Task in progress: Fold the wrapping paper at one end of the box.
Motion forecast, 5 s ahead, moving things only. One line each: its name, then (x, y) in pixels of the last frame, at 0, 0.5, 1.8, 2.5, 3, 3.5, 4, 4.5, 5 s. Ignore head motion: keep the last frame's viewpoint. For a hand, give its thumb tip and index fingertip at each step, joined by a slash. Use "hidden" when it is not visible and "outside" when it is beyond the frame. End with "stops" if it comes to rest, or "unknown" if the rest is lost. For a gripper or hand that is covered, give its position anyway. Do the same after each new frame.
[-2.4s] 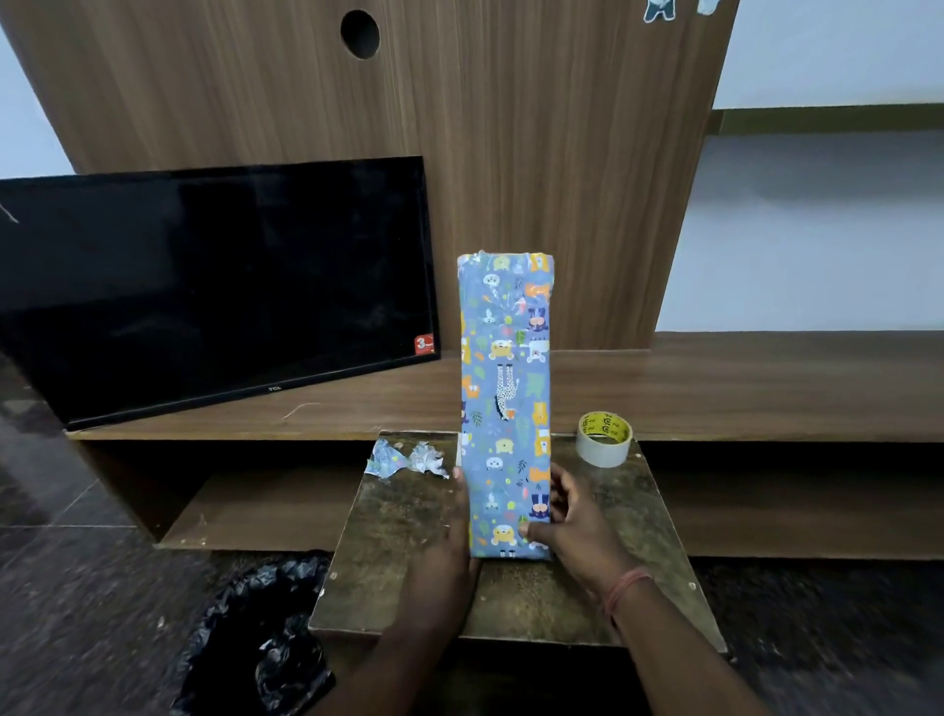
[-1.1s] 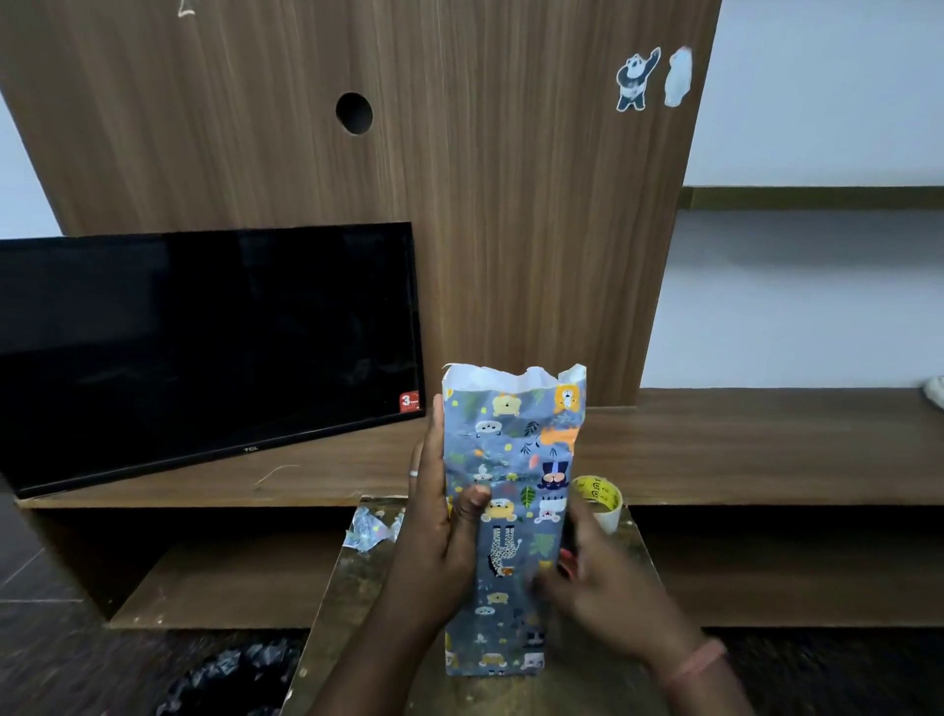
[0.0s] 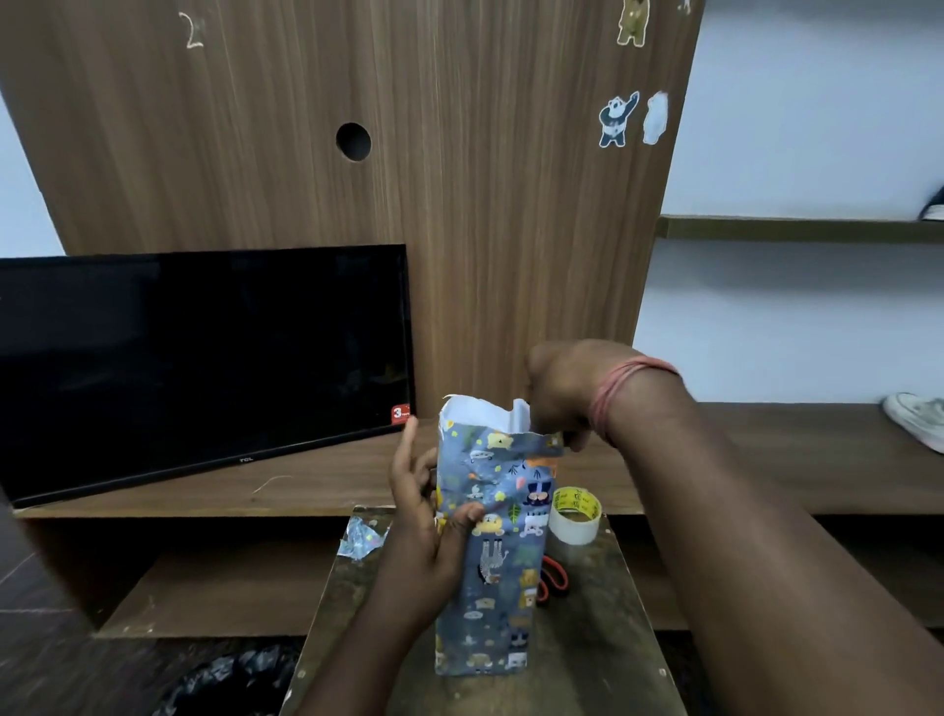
left hand: (481, 499)/(425, 417) (483, 490)/(471, 425) (472, 489)/(447, 436) (470, 493)/(455, 434) (464, 496)/(451, 433) (463, 504)/(439, 421) (476, 490)/(447, 448) (470, 454)/(471, 443) (463, 450)/(460, 470)
right hand: (529, 422)/(540, 403) (549, 398)/(561, 382) (528, 474)/(539, 449) (510, 394)/(549, 423) (551, 396)/(555, 388) (534, 411)/(532, 411) (543, 412)/(544, 416) (523, 446)/(523, 443) (515, 437)/(531, 466)

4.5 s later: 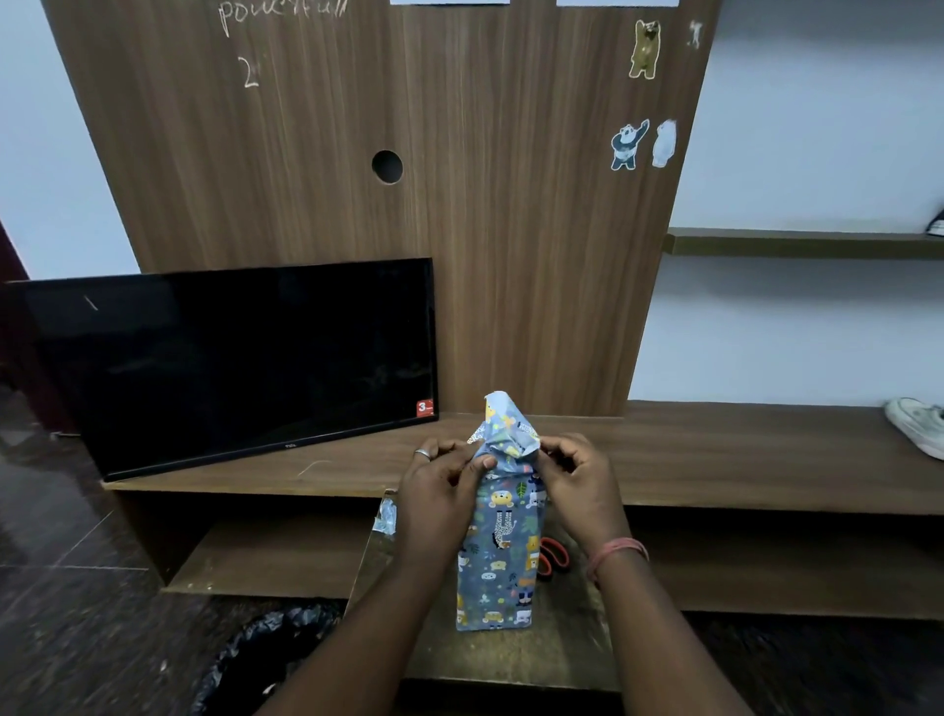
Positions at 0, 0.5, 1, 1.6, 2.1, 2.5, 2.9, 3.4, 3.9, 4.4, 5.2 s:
left hand: (486, 456)/(487, 447) (480, 453)/(477, 468) (501, 435)/(480, 472) (511, 447)/(506, 456) (499, 458)/(489, 455) (491, 463)/(480, 459) (487, 464)/(476, 454) (480, 463)/(472, 457) (489, 466)/(491, 452) (485, 465)/(488, 446) (497, 464)/(498, 466)
right hand: (529, 450)/(529, 448) (522, 442)/(535, 466) (517, 438)/(535, 466) (540, 411)/(525, 427) (500, 421)/(496, 415) (516, 411)/(482, 409) (501, 420)/(484, 418) (541, 388)/(522, 389) (505, 413)/(511, 405) (532, 415)/(519, 404) (535, 457)/(541, 436)

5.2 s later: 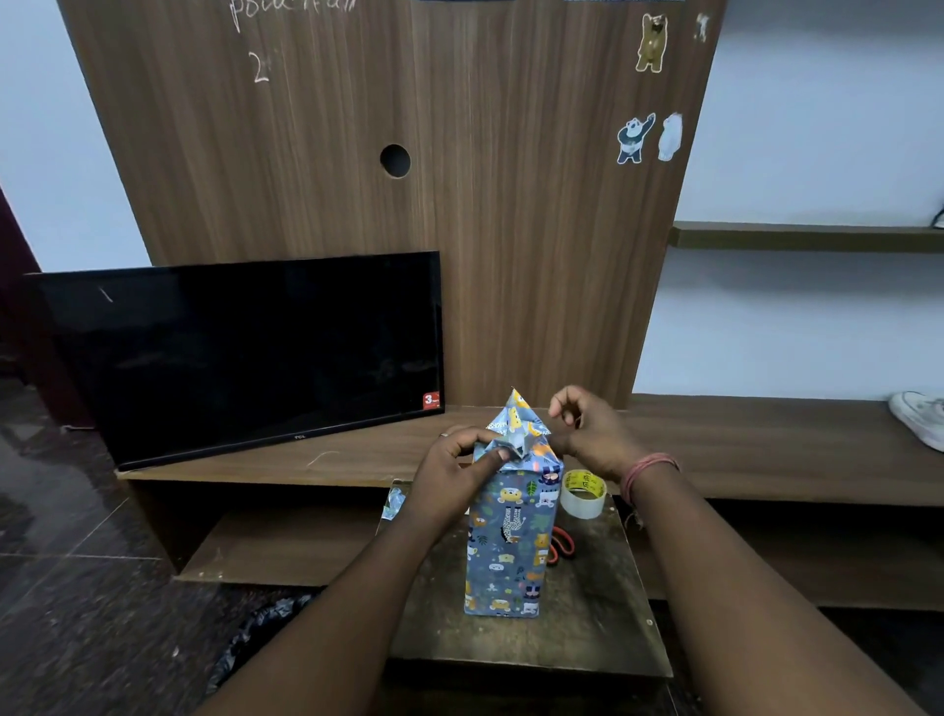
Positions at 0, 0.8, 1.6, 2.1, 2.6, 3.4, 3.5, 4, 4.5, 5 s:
left hand: (506, 449)/(508, 451) (496, 419)/(500, 458) (510, 445)/(495, 421) (522, 449)/(509, 443) (518, 452)/(497, 450) (506, 478)/(510, 462) (504, 471)/(513, 453) (507, 473)/(518, 460) (514, 474)/(510, 463) (508, 457)/(517, 445)
right hand: (543, 444)/(549, 423) (517, 437)/(532, 450) (527, 445)/(530, 429) (526, 450)/(549, 443) (545, 449)/(529, 452) (565, 477)/(534, 456) (560, 479)/(535, 460) (557, 483)/(539, 467) (532, 474)/(549, 482) (530, 461)/(524, 457)

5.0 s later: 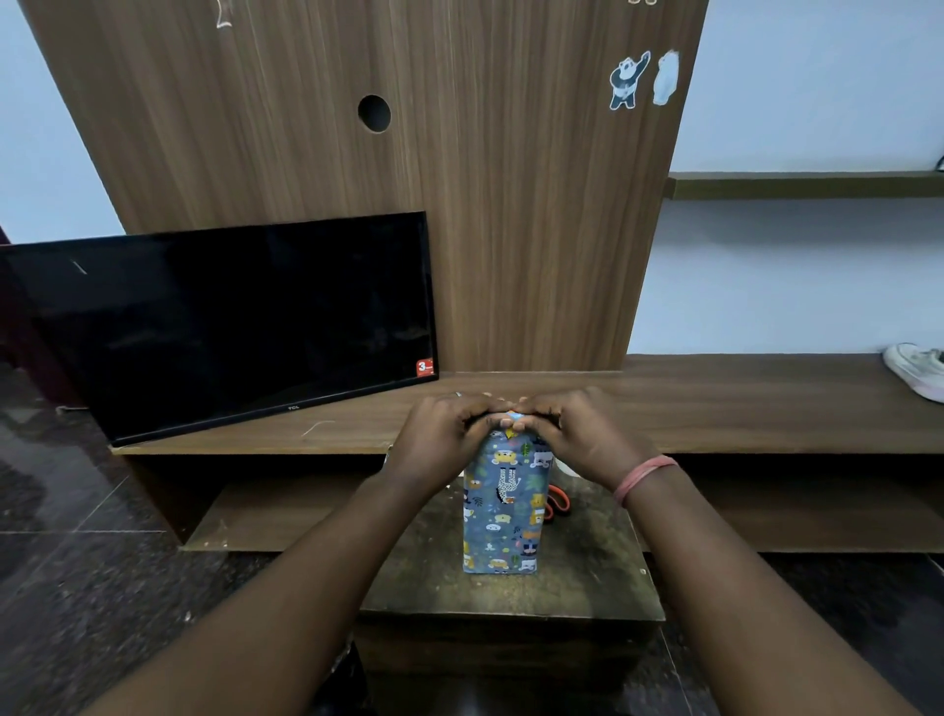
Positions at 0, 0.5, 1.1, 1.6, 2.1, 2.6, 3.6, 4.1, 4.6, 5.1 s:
box wrapped in blue animal-print paper: (504, 489) (506, 486) (505, 490) (504, 493) (503, 491) (504, 491) (507, 429) (490, 486) (482, 498) (484, 506)
left hand: (499, 414)/(508, 402) (514, 400)/(505, 394) (491, 426)/(517, 409) (487, 439)/(488, 422) (492, 435)/(491, 428) (497, 428)/(469, 399) (490, 440)/(493, 406) (481, 542)/(466, 489) (470, 575)/(458, 508) (476, 591)/(458, 511)
right hand: (521, 417)/(515, 415) (518, 396)/(529, 394) (537, 416)/(529, 422) (541, 446)/(526, 419) (534, 440)/(525, 417) (529, 436)/(527, 428) (529, 440)/(518, 396) (515, 546)/(509, 498) (507, 576)/(502, 530) (506, 584)/(504, 514)

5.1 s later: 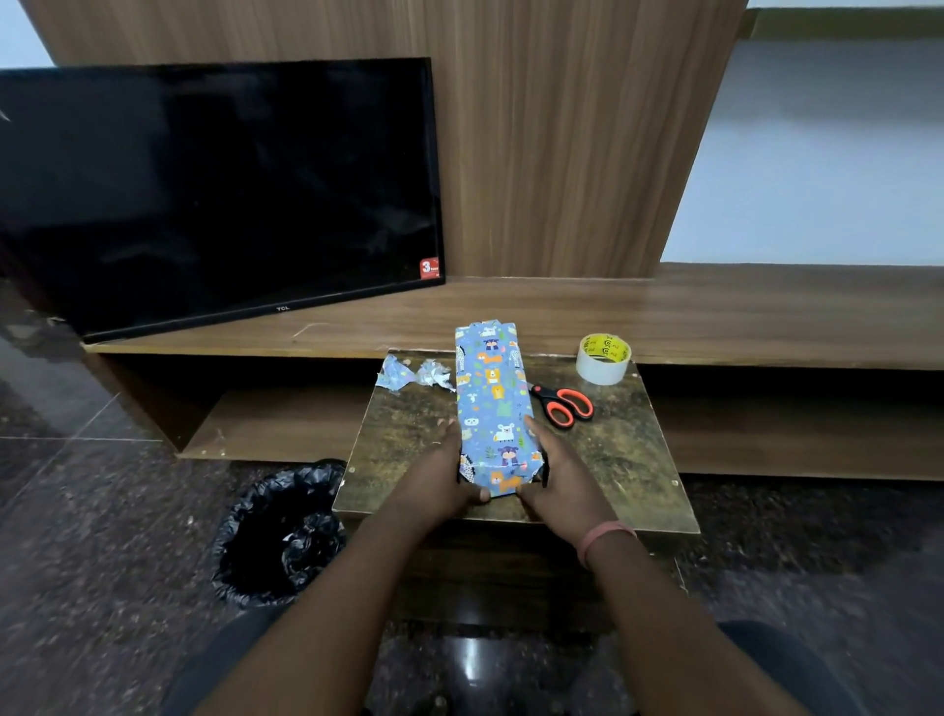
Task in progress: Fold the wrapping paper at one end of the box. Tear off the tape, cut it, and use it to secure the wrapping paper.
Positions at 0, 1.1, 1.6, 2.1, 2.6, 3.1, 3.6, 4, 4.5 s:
roll of clear tape with yellow core: (603, 359) (579, 349) (534, 368) (538, 368) (533, 371) (529, 365) (528, 364) (522, 359) (506, 359)
left hand: (484, 496)/(465, 412) (520, 393)/(510, 360) (503, 364)/(525, 369) (513, 371)/(528, 372) (503, 374)/(515, 376) (520, 364)/(531, 361) (519, 365)/(527, 363) (513, 359)/(522, 355) (507, 359)/(521, 355)
right hand: (519, 489)/(520, 415) (577, 372)/(568, 356) (513, 365)/(548, 387) (534, 364)/(546, 367) (545, 368)/(546, 356) (535, 368)/(532, 365) (537, 370)/(531, 358) (516, 366)/(532, 343) (515, 375)/(522, 329)

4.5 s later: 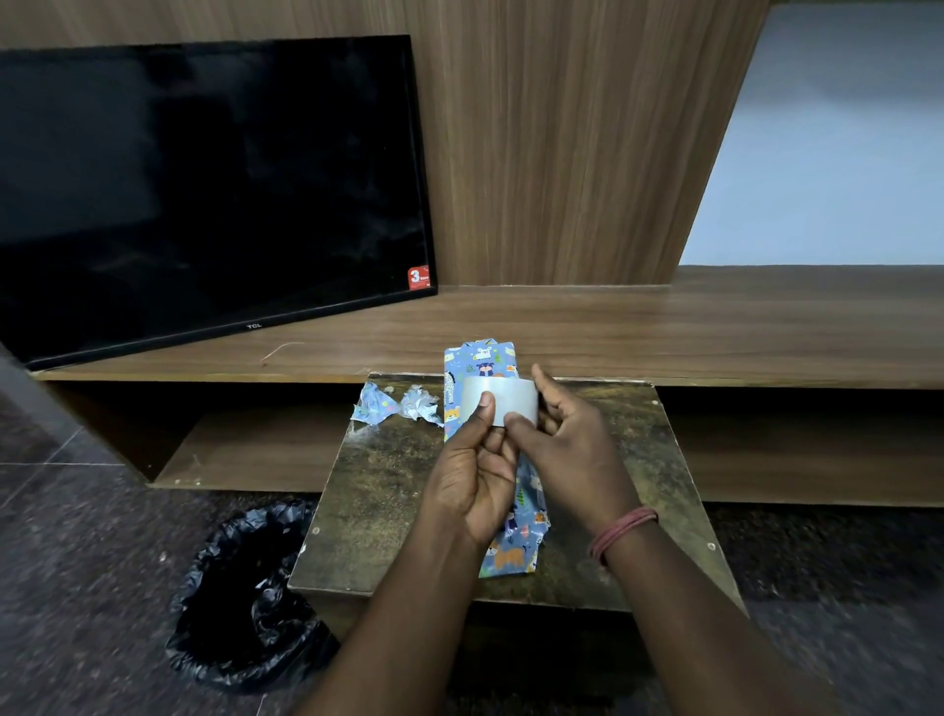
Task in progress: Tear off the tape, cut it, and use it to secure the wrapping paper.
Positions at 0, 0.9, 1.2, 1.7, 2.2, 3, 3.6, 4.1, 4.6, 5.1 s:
roll of clear tape with yellow core: (499, 402) (493, 399) (493, 396) (493, 393) (494, 394) (491, 393) (492, 389) (499, 401) (491, 404) (492, 429)
left hand: (500, 401)/(518, 393) (491, 400)/(505, 395) (469, 395)/(509, 396) (477, 398)/(508, 397) (483, 398)/(513, 399) (482, 398)/(511, 397) (457, 378)/(487, 388) (500, 436)/(534, 392) (497, 424)/(517, 409) (500, 433)/(518, 408)
right hand: (511, 420)/(519, 361) (524, 416)/(523, 363) (502, 419)/(513, 369) (509, 415)/(505, 387) (512, 410)/(514, 370) (505, 408)/(522, 361) (502, 429)/(516, 374) (499, 408)/(504, 372) (508, 402)/(500, 398) (510, 415)/(510, 420)

